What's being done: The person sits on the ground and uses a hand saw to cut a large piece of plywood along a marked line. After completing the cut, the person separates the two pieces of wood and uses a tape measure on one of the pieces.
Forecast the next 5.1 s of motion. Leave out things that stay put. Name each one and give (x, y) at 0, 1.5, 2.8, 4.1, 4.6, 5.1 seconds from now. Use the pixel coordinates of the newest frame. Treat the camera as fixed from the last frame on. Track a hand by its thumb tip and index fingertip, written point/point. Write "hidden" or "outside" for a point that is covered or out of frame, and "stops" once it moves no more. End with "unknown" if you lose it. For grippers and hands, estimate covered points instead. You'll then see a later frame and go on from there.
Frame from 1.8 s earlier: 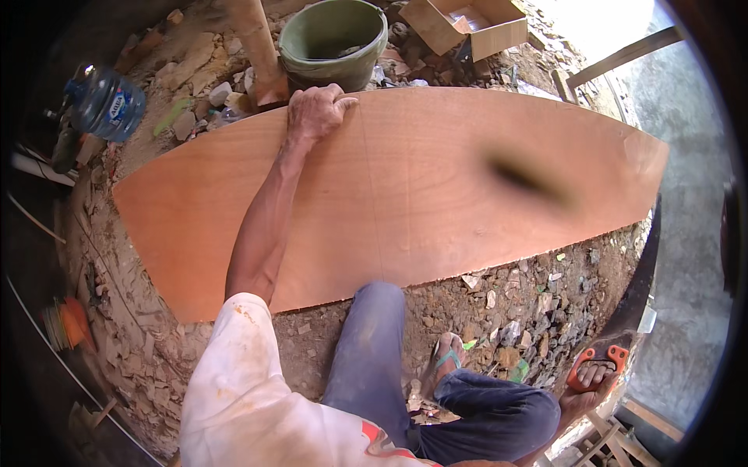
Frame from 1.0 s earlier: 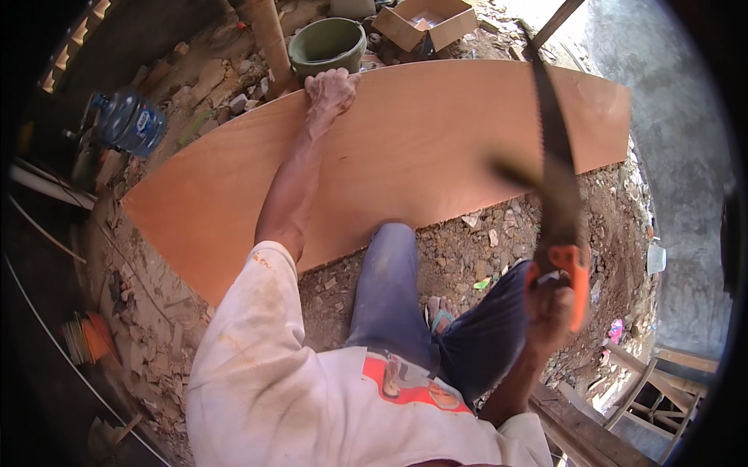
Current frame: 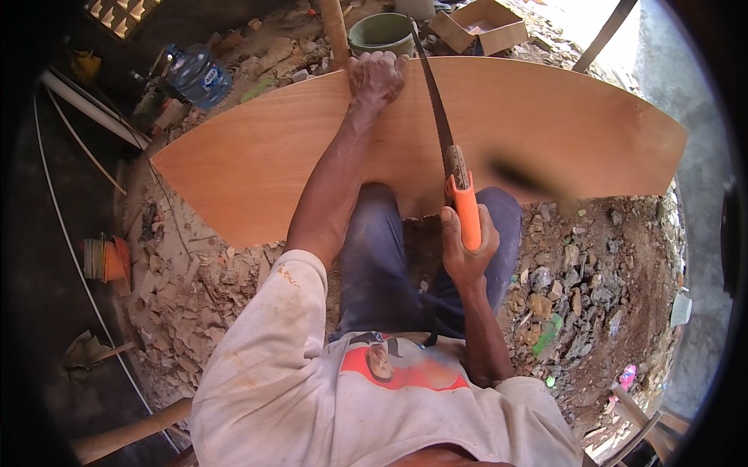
hand saw with orange handle: (449, 146) (442, 147) (427, 75) (440, 130) (444, 137) (454, 184)
right hand: (442, 209)/(455, 213) (443, 212)/(449, 208) (431, 119)/(439, 116) (442, 175)/(450, 168) (449, 184)/(456, 178) (455, 238)/(462, 234)

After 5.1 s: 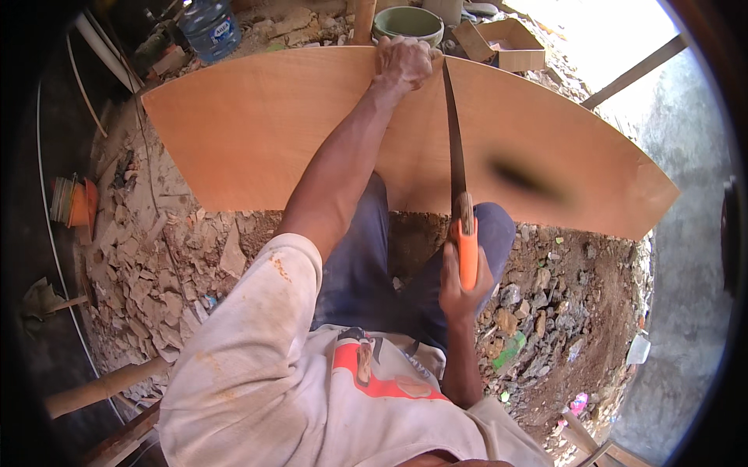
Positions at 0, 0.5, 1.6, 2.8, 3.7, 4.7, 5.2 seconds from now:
hand saw with orange handle: (458, 181) (455, 104) (460, 100) (461, 160) (450, 106) (461, 180) (455, 146)
right hand: (449, 235)/(456, 232) (448, 151)/(455, 150) (457, 149)/(465, 142) (460, 210)/(466, 203) (451, 153)/(455, 155) (458, 232)/(464, 223) (453, 200)/(458, 199)

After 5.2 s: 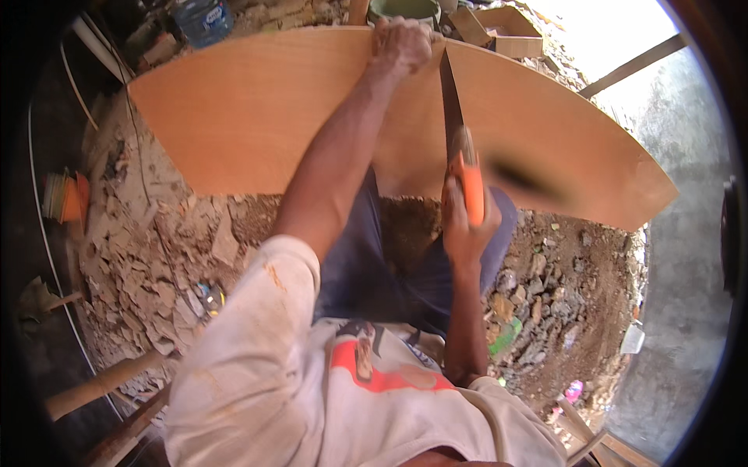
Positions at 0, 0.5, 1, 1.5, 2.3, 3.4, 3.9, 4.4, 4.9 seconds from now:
hand saw with orange handle: (456, 128) (454, 79) (453, 83) (447, 86) (460, 174) (452, 83) (478, 138) (451, 129) (452, 155)
left hand: (434, 34)/(429, 34) (431, 32)/(425, 33) (436, 38)/(423, 37) (465, 45)/(427, 26) (465, 39)/(434, 24) (463, 40)/(436, 28) (455, 38)/(426, 23) (449, 41)/(428, 30) (454, 35)/(433, 27)
right hand: (453, 183)/(458, 182) (453, 127)/(459, 123) (450, 135)/(458, 134) (434, 135)/(442, 140) (452, 230)/(462, 222) (449, 119)/(454, 116) (478, 193)/(485, 188) (445, 172)/(452, 169) (446, 194)/(451, 194)

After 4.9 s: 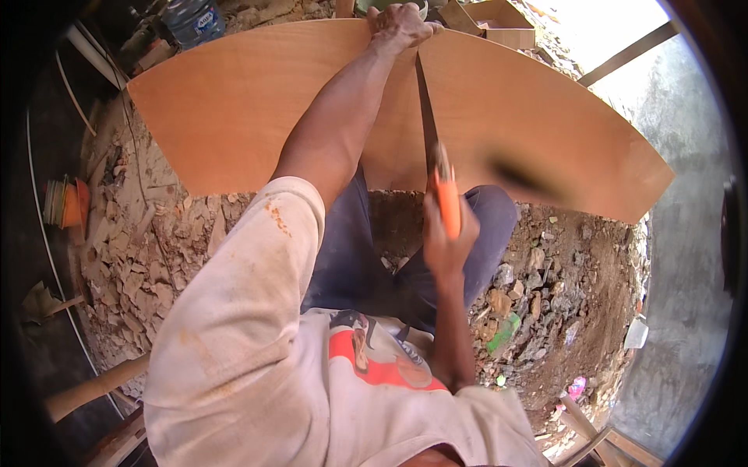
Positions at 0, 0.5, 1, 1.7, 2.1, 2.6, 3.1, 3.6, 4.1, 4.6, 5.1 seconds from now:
hand saw with orange handle: (434, 146) (445, 137) (433, 108) (430, 135) (429, 108) (431, 139) (428, 144) (430, 159) (435, 161) (431, 136) (428, 119)
left hand: (435, 27)/(415, 21) (441, 28)/(413, 16) (437, 27)/(415, 17) (433, 26)/(418, 16) (430, 28)/(421, 20) (429, 20)/(422, 13) (425, 15)/(421, 7) (429, 23)/(421, 6) (434, 19)/(425, 1) (433, 22)/(424, 6) (439, 25)/(426, 6)
right hand: (429, 186)/(434, 187) (443, 178)/(448, 176) (428, 155)/(432, 156) (429, 170)/(432, 163) (427, 143)/(429, 143) (430, 179)/(433, 172) (432, 185)/(434, 176) (428, 204)/(433, 197) (432, 194)/(436, 189) (431, 175)/(435, 172) (425, 164)/(429, 165)

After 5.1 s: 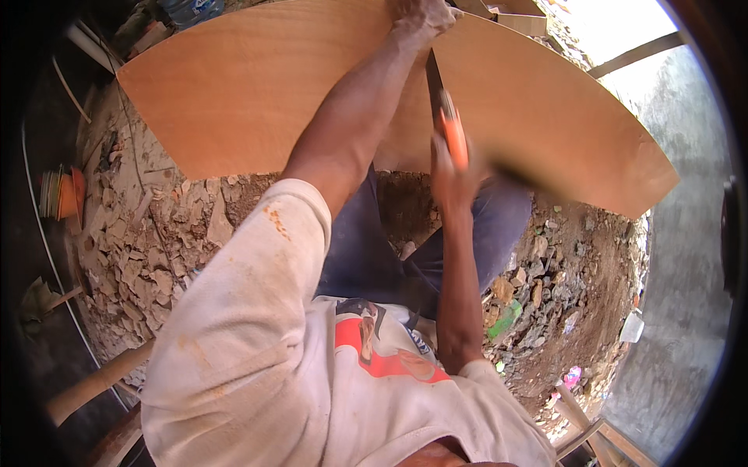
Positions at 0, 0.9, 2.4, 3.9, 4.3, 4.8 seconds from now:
hand saw with orange handle: (441, 103) (440, 103) (427, 89) (439, 146) (435, 126) (434, 146)
large plywood sheet: (408, 90) (408, 89) (465, 88) (402, 87) stops
left hand: (453, 6)/outside (466, 13)/outside (441, 20)/(413, 9) (443, 20)/(428, 11) stops
right hand: (436, 149)/(440, 150) (439, 146)/(443, 144) (420, 117)/(426, 119) (433, 192)/(439, 189) (431, 163)/(436, 163) (428, 192)/(433, 188)

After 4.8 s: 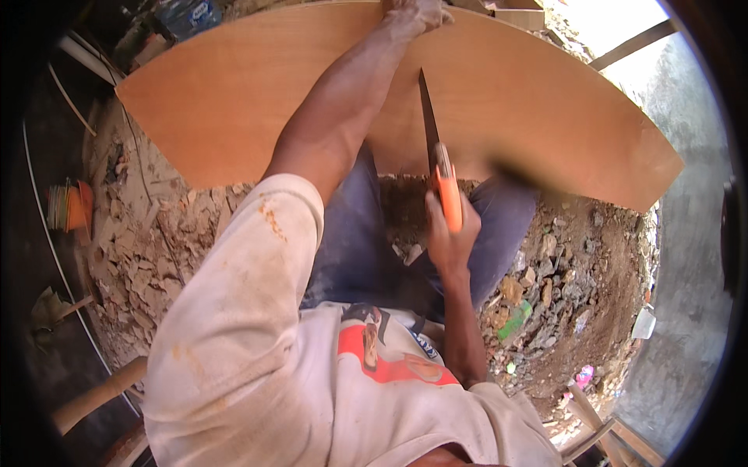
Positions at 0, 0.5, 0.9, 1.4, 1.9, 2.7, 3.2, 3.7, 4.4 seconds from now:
hand saw with orange handle: (436, 148) (436, 159) (435, 137) (436, 164) (436, 168) (432, 130) (436, 158) (437, 170) (436, 125)
left hand: (446, 21)/(429, 11) (450, 19)/(433, 8) (449, 22)/(432, 9) (449, 20)/(430, 6) (455, 20)/(436, 5) (456, 23)/(436, 7) (459, 27)/(438, 10) (460, 28)/(439, 9) (461, 36)/(438, 15)
right hand: (432, 195)/(436, 191) (432, 212)/(436, 212) (432, 179)/(434, 182) (432, 216)/(438, 215) (431, 209)/(435, 206) (429, 163)/(433, 160) (431, 205)/(436, 203) (432, 220)/(437, 215) (434, 150)/(437, 154)

